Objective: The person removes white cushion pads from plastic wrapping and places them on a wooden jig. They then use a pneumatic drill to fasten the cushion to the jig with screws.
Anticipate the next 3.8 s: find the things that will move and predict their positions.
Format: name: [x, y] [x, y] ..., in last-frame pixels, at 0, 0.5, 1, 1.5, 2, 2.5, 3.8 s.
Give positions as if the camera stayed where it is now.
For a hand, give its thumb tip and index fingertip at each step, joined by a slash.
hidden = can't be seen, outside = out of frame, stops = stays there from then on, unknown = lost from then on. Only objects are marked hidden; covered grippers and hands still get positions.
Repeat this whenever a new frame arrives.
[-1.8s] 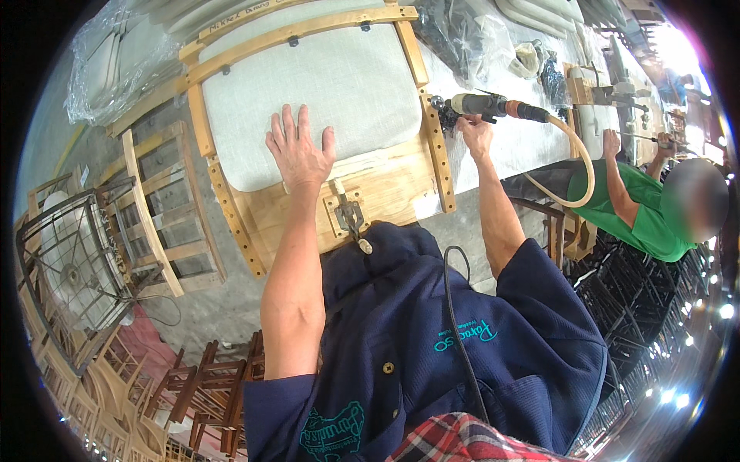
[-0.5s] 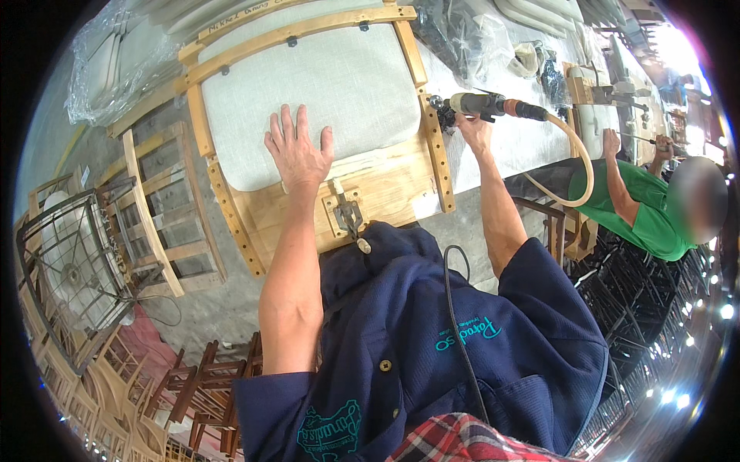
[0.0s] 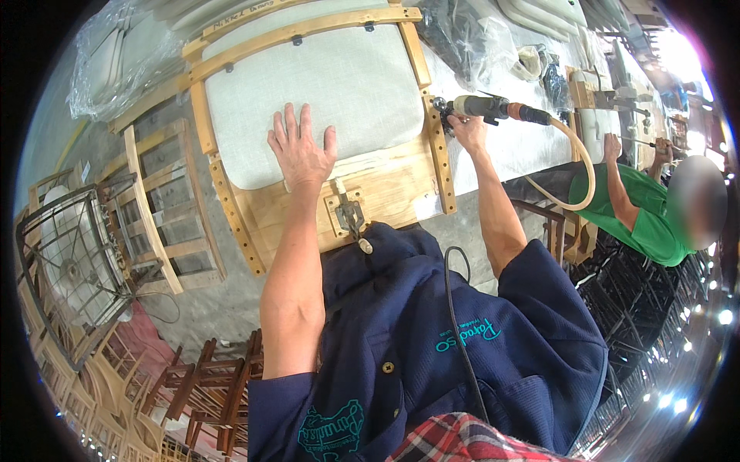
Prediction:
right hand: [450, 118]/[457, 115] [418, 135]/[424, 133] [343, 121]/[346, 109] [431, 130]/[436, 126] [464, 133]/[471, 126] [455, 122]/[456, 116] [459, 122]/[458, 118]

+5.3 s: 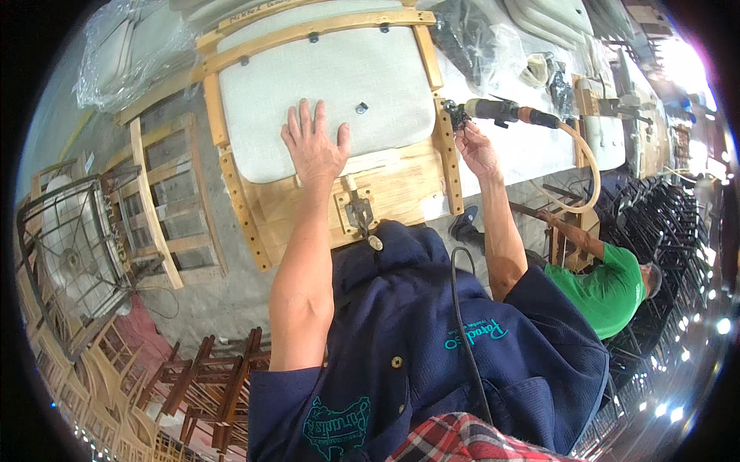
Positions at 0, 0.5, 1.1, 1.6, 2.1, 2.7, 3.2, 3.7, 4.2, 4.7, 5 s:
pneumatic drill with air hose: [506, 111] [506, 111] [506, 111] [506, 111] [510, 107] [559, 170] [567, 206] [569, 198] [555, 206] [561, 203] [565, 206]
few small black screws: hidden [358, 81] [340, 85] stops
single black screw: hidden hidden [332, 80] [332, 80] [332, 80] [332, 80] [333, 78] [348, 106] [370, 150] [387, 178] [392, 153]
left hand: [344, 126]/[320, 102] [348, 124]/[322, 102] [347, 125]/[321, 102] [344, 125]/[320, 102] [347, 124]/[322, 102] [372, 111]/[363, 89] [333, 81]/[332, 72] [345, 106]/[345, 103] [359, 150]/[368, 139] [380, 170]/[387, 170] [378, 142]/[393, 143]
right hand: [467, 128]/[464, 120] [367, 83]/[361, 78] [361, 81]/[357, 78] [426, 124]/[426, 118] [475, 91]/[486, 84] [518, 136]/[522, 126] [529, 172]/[534, 162] [538, 154]/[537, 141] [524, 153]/[519, 136] [540, 154]/[529, 134] [554, 160]/[545, 150]

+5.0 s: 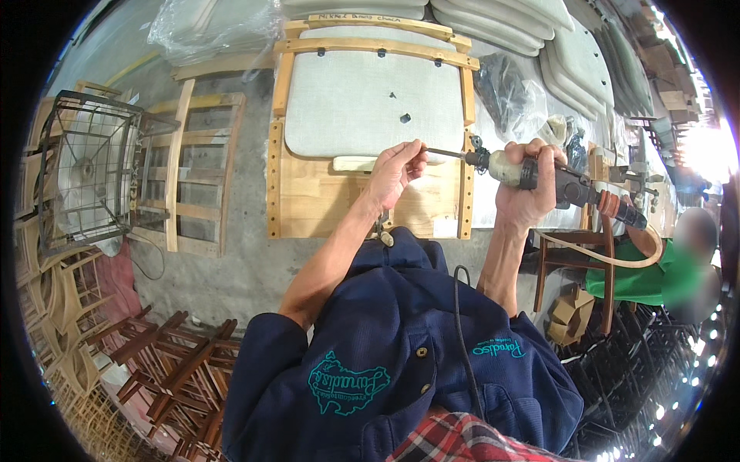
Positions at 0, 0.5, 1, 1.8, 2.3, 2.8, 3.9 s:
pneumatic drill with air hose: [560, 185] [563, 164] [548, 112] [514, 68] [480, 41] [434, 16] [435, 16]
single black screw: [424, 149] [433, 136] [427, 94] [419, 65] [393, 48] [363, 36] hidden
left hand: [414, 141]/[424, 148] [410, 126]/[407, 115] [385, 85]/[376, 73] [379, 57]/[374, 43] stops
right hand: [553, 159]/[546, 151] [553, 142]/[545, 141] [545, 97]/[538, 97] [505, 57]/[503, 58] [475, 30]/[472, 30] [423, 7]/[424, 10] [405, 9]/outside

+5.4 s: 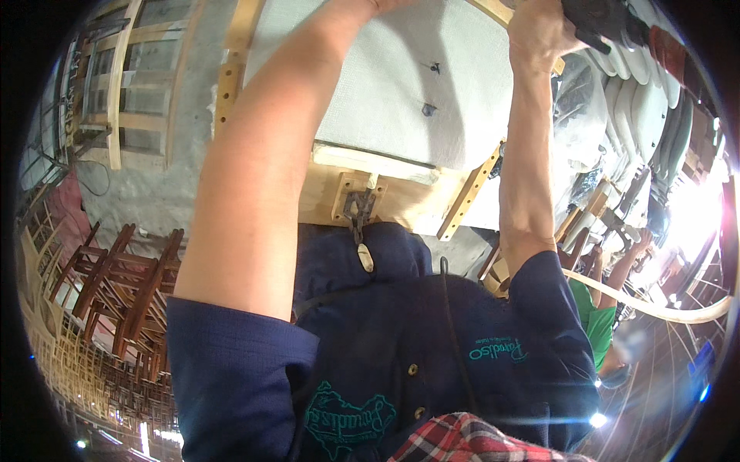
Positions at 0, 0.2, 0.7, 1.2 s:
pneumatic drill with air hose: [604, 20] [613, 36] [598, 27] [593, 26]

